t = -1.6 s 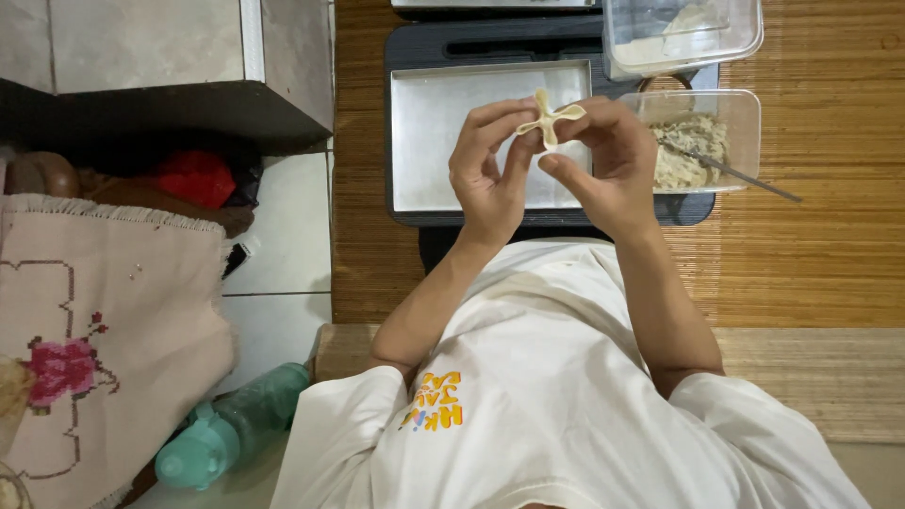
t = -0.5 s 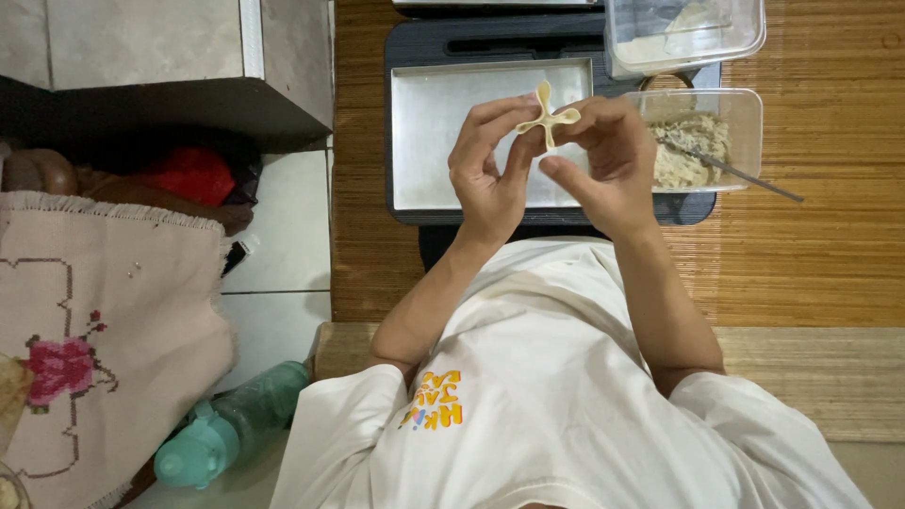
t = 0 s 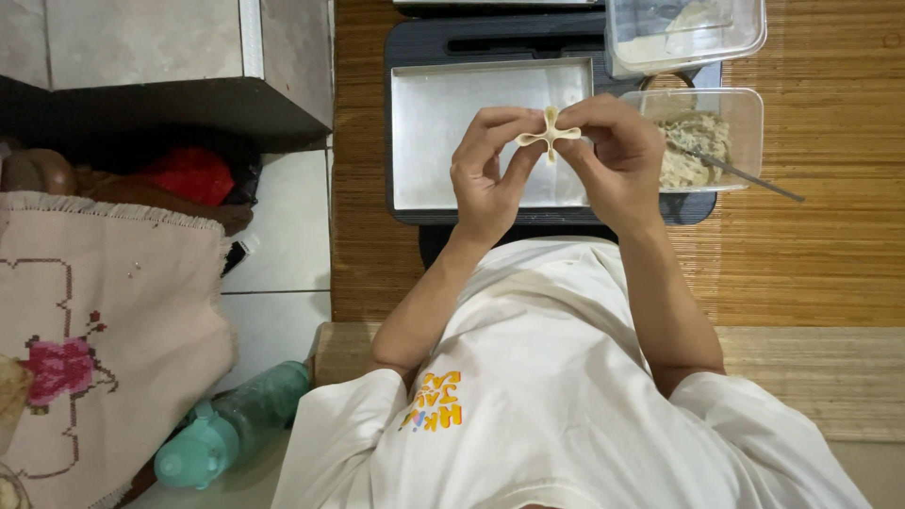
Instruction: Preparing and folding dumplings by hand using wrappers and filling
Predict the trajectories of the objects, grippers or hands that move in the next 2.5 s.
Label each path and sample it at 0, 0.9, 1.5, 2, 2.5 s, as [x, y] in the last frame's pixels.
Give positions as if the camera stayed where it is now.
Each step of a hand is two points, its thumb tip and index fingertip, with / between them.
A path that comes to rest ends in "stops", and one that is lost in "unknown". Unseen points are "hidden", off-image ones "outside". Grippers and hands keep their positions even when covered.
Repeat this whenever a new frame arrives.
star-shaped folded dumpling: [550, 134] [433, 107] [400, 73] stops
left hand: [540, 140]/[541, 124] [399, 143]/[387, 123] [417, 147]/[406, 127] stops
right hand: [559, 136]/[564, 124] [443, 103]/[435, 109] [414, 84]/[403, 69] [407, 86]/[402, 52] [402, 86]/[409, 52]

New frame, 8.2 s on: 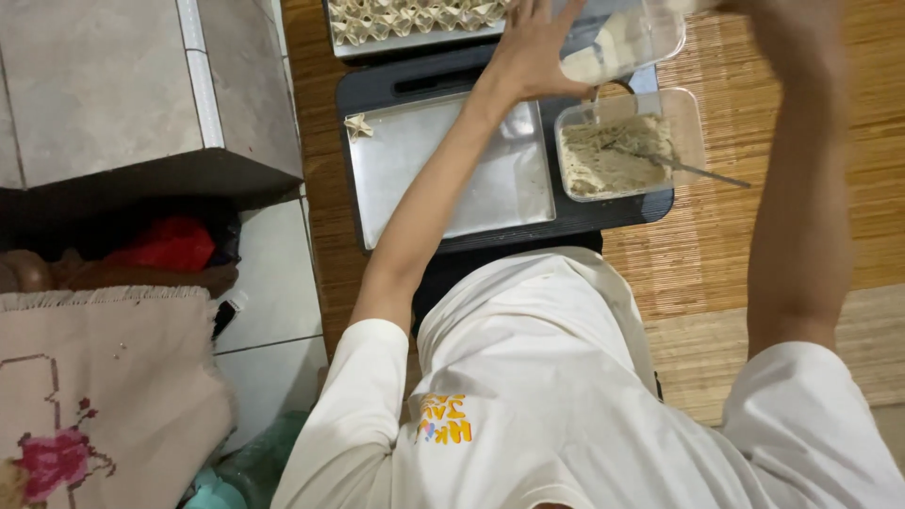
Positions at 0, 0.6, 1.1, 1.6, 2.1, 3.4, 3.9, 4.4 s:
single square dumpling wrapper: hidden hidden hidden hidden [625, 52] [457, 191] [464, 189] [473, 187]
stack of dumpling wrappers: [693, 6] [584, 43] [581, 39] [585, 47] [574, 63] stops
metal fork: [679, 165] [679, 165] [679, 165] [679, 165] [679, 165] [679, 165] [653, 159] [646, 138]
left hand: [596, 95]/outside [559, 94]/outside [502, 180]/[500, 147] [489, 196]/[490, 166] [476, 167]/[490, 142] [459, 192]/[464, 160] [466, 195]/[469, 166] [475, 192]/[482, 164]
right hand: outside [602, 41]/[609, 17] [584, 46]/[595, 42] [590, 39]/[602, 35] [576, 84]/[570, 74] [684, 140]/[708, 122] [689, 165]/[698, 153] [664, 120]/[662, 137]

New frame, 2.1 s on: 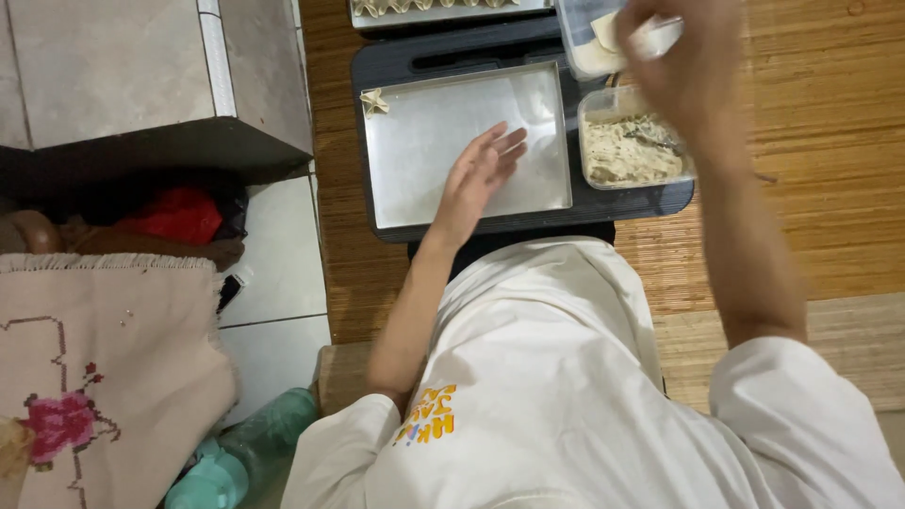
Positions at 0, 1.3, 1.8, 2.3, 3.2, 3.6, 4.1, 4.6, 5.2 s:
single square dumpling wrapper: [656, 37] [471, 175] [478, 174] [487, 172] [504, 174] [512, 171] [524, 153] [544, 139] [543, 145]
metal fork: [672, 146] [672, 146] [679, 150] [676, 127] [686, 110] [687, 113] [690, 101] [615, 131] [615, 136]
left hand: [493, 151]/[509, 125] [473, 176]/[479, 144] [480, 180]/[484, 150] [489, 177]/[498, 149] [508, 180]/[505, 141] [504, 170]/[511, 139] [508, 148]/[518, 116] [521, 131]/[550, 99] [522, 134]/[554, 98]
right hand: [601, 69]/[597, 58] [709, 133]/[736, 116] [711, 160]/[721, 148] [689, 112]/[686, 129] [710, 88]/[704, 94] [708, 92]/[705, 97] [757, 90]/[737, 97] [678, 124]/[675, 122] [677, 124]/[674, 122]

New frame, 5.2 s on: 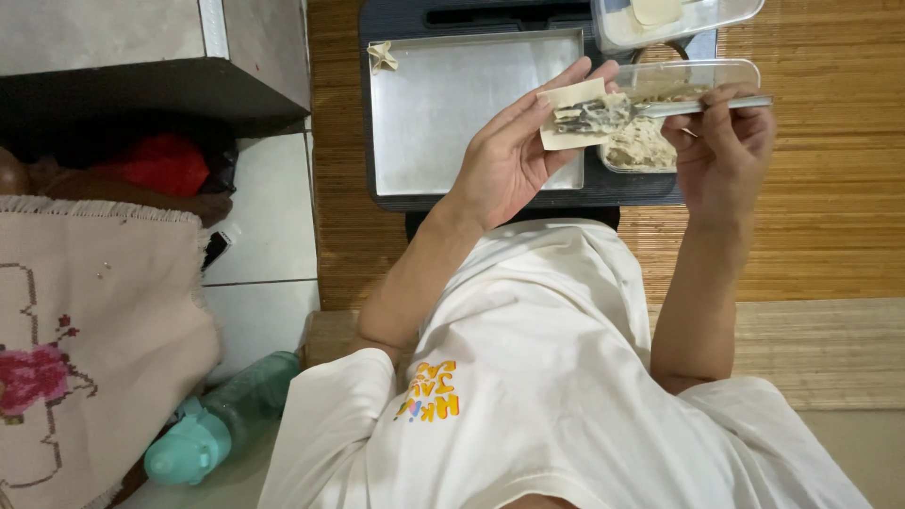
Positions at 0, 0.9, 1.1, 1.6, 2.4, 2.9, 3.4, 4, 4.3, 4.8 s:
single square dumpling wrapper: [574, 115] [538, 91] [535, 101] [536, 110] [544, 89] [541, 73] [549, 76] [525, 68] [521, 77] [511, 88]
metal fork: [662, 109] [789, 79] [754, 96] [732, 96] [731, 81] [640, 98] [632, 107] [686, 102] [731, 96] [710, 120]
left hand: [553, 99]/[591, 63] [515, 87]/[530, 40] [515, 93]/[529, 53] [521, 107]/[531, 62] [527, 95]/[525, 78] [523, 90]/[518, 66] [518, 88]/[524, 67] [509, 87]/[499, 71] [525, 130]/[495, 80] [526, 116]/[489, 100]
right hand: [714, 104]/[710, 102] [842, 90]/[846, 94] [786, 80]/[776, 99] [752, 72]/[745, 84] [794, 90]/[788, 94] [694, 121]/[695, 113] [683, 122]/[687, 117] [756, 118]/[759, 111] [800, 99]/[810, 101] [731, 129]/[739, 120]

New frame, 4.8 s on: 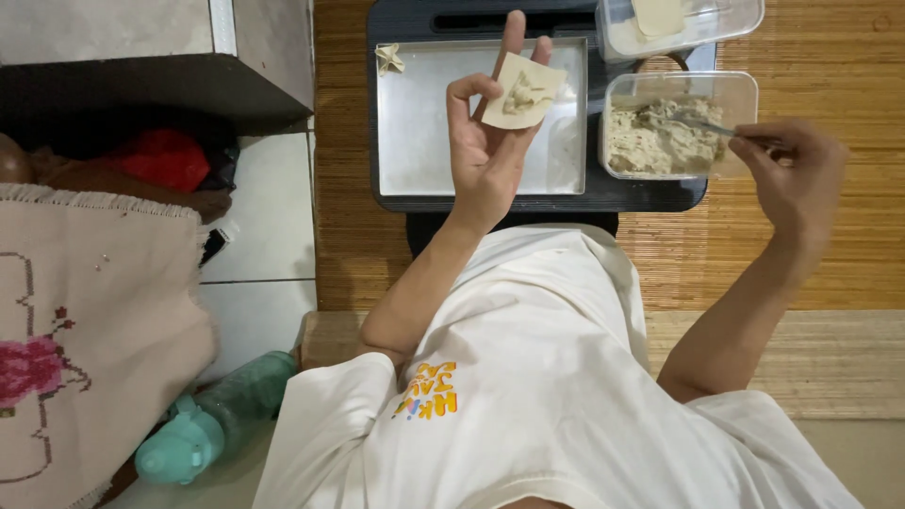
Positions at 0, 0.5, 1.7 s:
single square dumpling wrapper: [523, 92] [526, 104] [557, 116]
left hand: [536, 119]/[501, 102] [538, 126]/[513, 111] [562, 154]/[512, 99]
right hand: [731, 139]/[738, 131] [697, 133]/[704, 120] [574, 136]/[584, 139]

